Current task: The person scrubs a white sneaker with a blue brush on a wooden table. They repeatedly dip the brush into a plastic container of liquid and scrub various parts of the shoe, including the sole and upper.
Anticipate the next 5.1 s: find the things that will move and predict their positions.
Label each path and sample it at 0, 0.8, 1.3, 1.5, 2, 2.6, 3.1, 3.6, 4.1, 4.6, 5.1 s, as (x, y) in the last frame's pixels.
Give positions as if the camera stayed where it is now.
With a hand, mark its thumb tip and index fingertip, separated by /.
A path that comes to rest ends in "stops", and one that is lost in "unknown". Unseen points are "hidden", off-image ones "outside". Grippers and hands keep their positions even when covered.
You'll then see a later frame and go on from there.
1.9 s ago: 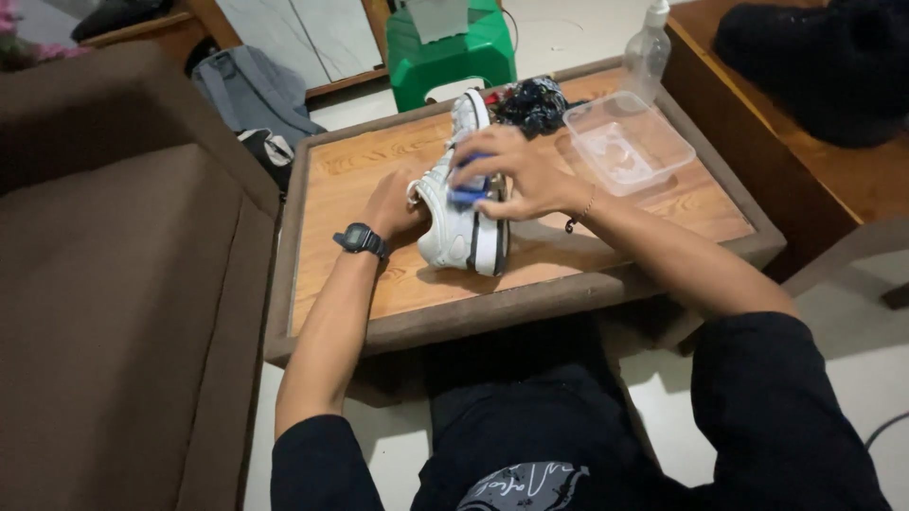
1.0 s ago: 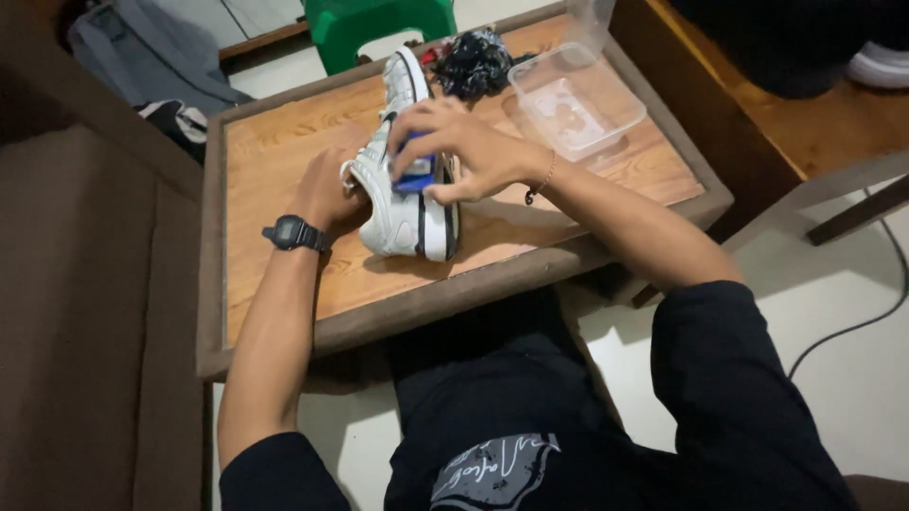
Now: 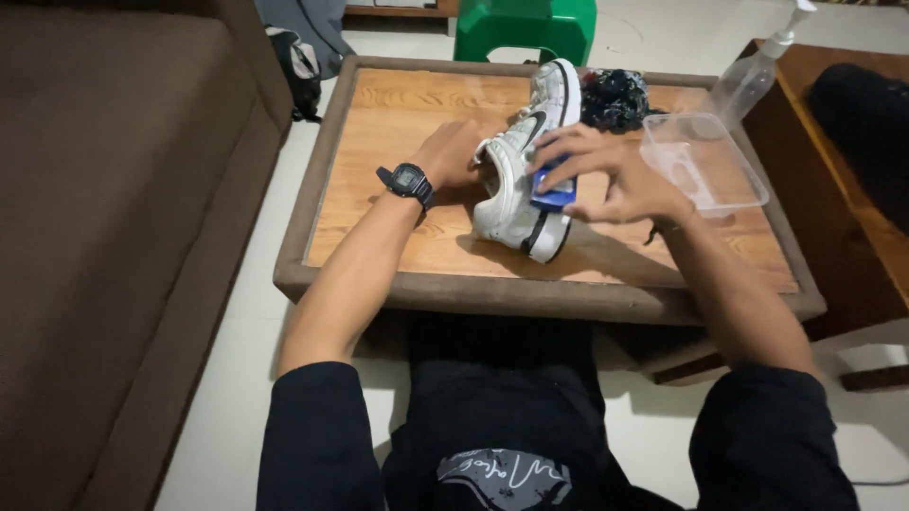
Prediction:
blue brush: (555, 180) (560, 154) (559, 160) (554, 160) (554, 173) (556, 160) (561, 159) (555, 162) (554, 162) (534, 192) (548, 170)
left hand: (501, 170)/(492, 154) (475, 163)/(494, 144) (493, 168)/(489, 148) (492, 168)/(498, 146) (494, 155)/(494, 149) (487, 169)/(492, 157) (484, 171)/(486, 159) (487, 169)/(488, 160) (491, 170)/(493, 160) (500, 175)/(487, 162) (490, 170)/(479, 159)
right hand: (557, 212)/(538, 192) (558, 199)/(542, 160) (554, 195)/(543, 153) (550, 197)/(536, 159) (561, 218)/(536, 182) (555, 194)/(544, 160) (558, 194)/(548, 163) (555, 199)/(545, 165) (556, 202)/(543, 166) (541, 231)/(508, 191) (556, 213)/(521, 181)

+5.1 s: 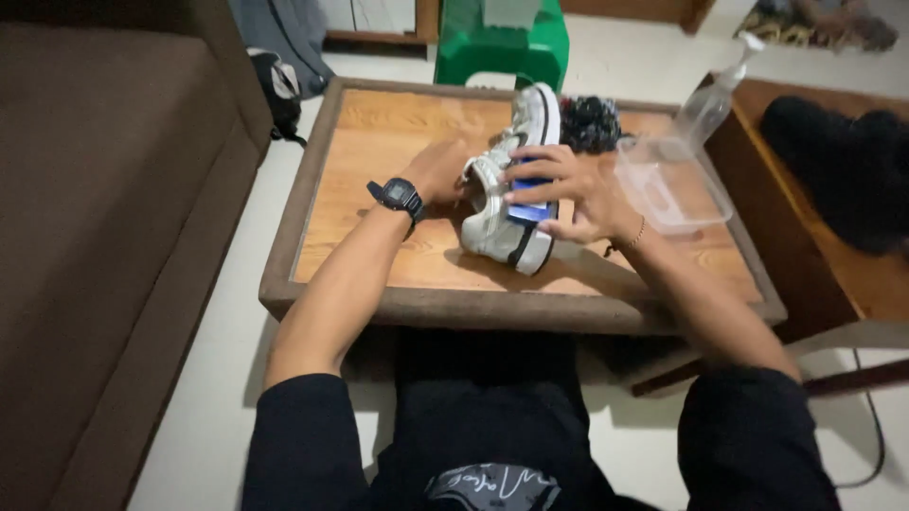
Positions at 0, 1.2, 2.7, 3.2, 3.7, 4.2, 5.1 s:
blue brush: (531, 190) (529, 177) (551, 192) (541, 186) (675, 133) (615, 124) (560, 182)
left hand: (472, 191)/(461, 180) (476, 190)/(467, 178) (478, 185)/(479, 170) (477, 188)/(476, 173) (484, 188)/(483, 178) (482, 187)/(480, 176) (476, 187)/(468, 177)
right hand: (539, 232)/(505, 201) (525, 209)/(513, 186) (563, 223)/(537, 197) (554, 214)/(537, 188) (669, 144)/(675, 117) (620, 148)/(614, 116) (556, 198)/(544, 181)

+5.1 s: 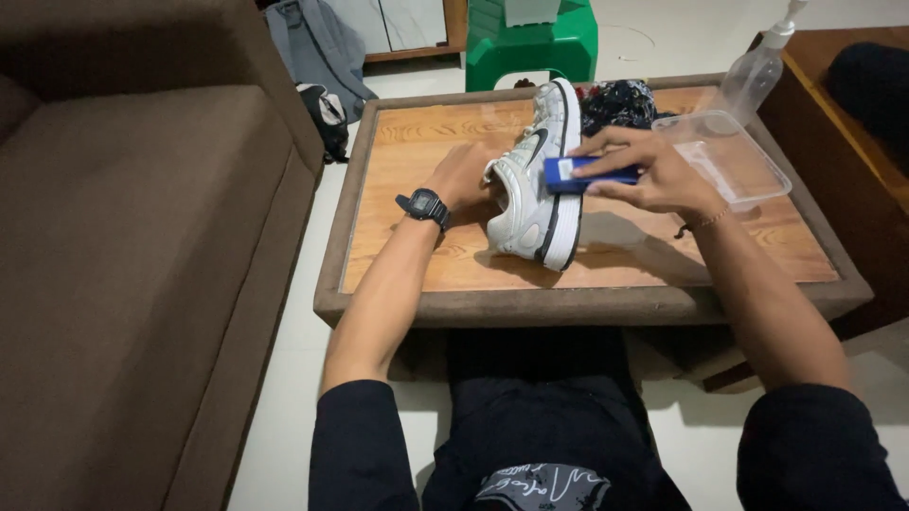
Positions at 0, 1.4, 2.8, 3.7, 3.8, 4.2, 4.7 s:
blue brush: (588, 173) (592, 170) (597, 143) (594, 145) stops
left hand: (506, 186)/(498, 176) (509, 187)/(497, 180) (506, 185)/(496, 176) (506, 195)/(496, 181) (505, 190)/(497, 179) (487, 193)/(493, 169) (536, 390)/(537, 390)
right hand: (585, 189)/(571, 174) (584, 191)/(571, 176) (598, 166)/(588, 148) (599, 165)/(593, 151) (588, 173)/(584, 162) stops

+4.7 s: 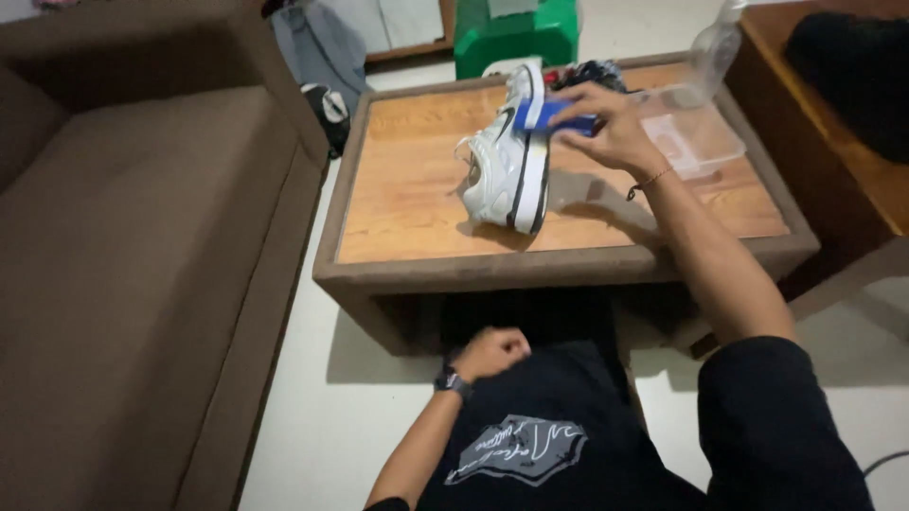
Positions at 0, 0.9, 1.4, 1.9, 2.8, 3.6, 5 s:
blue brush: (554, 118) (570, 106) (558, 113) (559, 127) (538, 112) (575, 121) (522, 153)
left hand: (522, 351)/(523, 352) (510, 332)/(513, 337) (488, 338)/(494, 340) (520, 322)/(523, 323) (489, 178)/(508, 130) (496, 144)/(505, 135) (489, 149)/(498, 138)
right hand: (554, 140)/(553, 126) (564, 129)/(562, 115) (561, 136)/(556, 122) (557, 148)/(552, 137) (548, 130)/(534, 117) (579, 138)/(562, 107) (540, 149)/(503, 163)

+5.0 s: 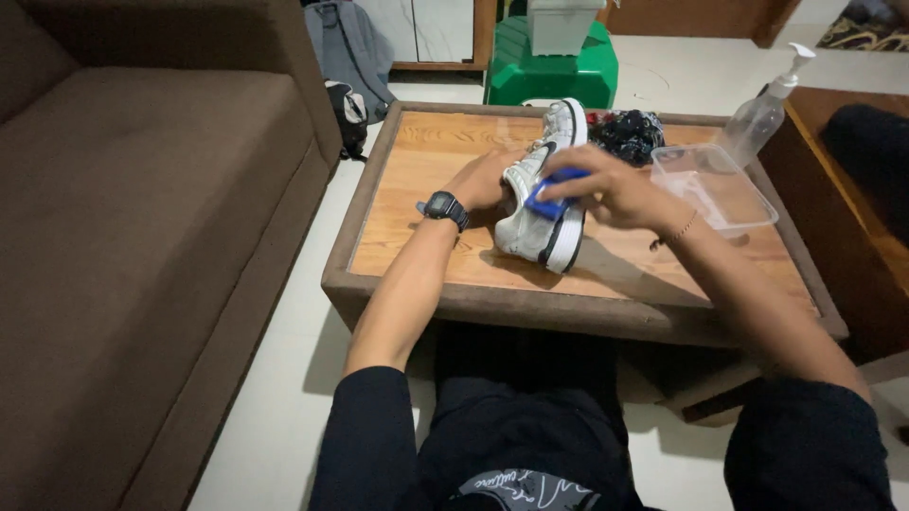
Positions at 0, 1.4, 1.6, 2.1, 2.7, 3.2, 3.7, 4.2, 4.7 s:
blue brush: (558, 190) (598, 165) (601, 152) (604, 144) (604, 156) (611, 157) (594, 166) stops
left hand: (519, 181)/(529, 170) (524, 175)/(537, 168) (529, 178)/(541, 173) (526, 181)/(541, 175) (550, 187)/(559, 176) (542, 177)/(541, 180) (543, 184)/(549, 173) (536, 179)/(550, 135) (537, 185)/(555, 141)
right hand: (577, 189)/(538, 198) (598, 183)/(581, 159) (600, 171)/(585, 153) (602, 166)/(595, 146) (604, 175)/(596, 159) (613, 179)/(607, 160) (601, 185)/(595, 169) stops

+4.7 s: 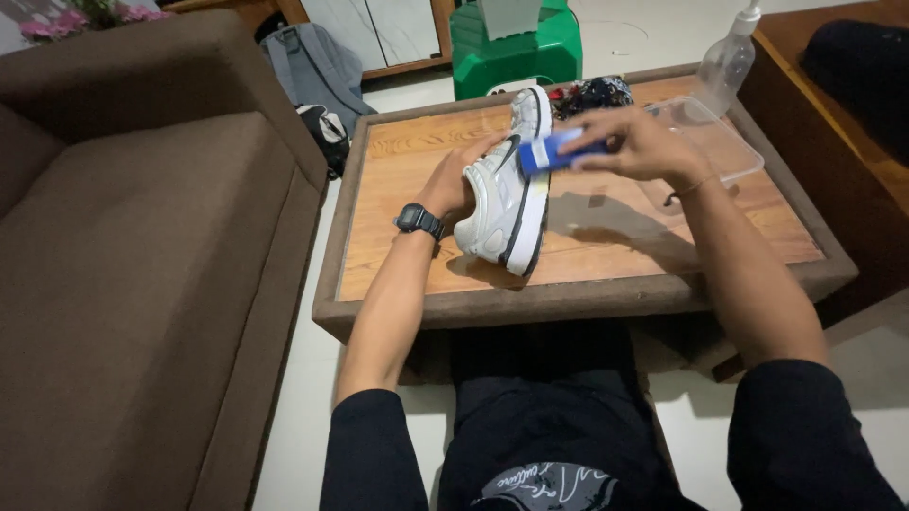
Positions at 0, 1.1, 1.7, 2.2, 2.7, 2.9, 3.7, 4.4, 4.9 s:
blue brush: (561, 150) (562, 150) (562, 129) (557, 130) (575, 114) (673, 98) (557, 171) (568, 156) (573, 155)
right hand: (571, 171)/(559, 152) (579, 167)/(565, 151) (574, 153)/(561, 132) (568, 155)/(556, 133) (579, 134)/(571, 107) (671, 110)/(674, 95) (578, 183)/(561, 172) (585, 175)/(567, 158) (586, 175)/(568, 156)

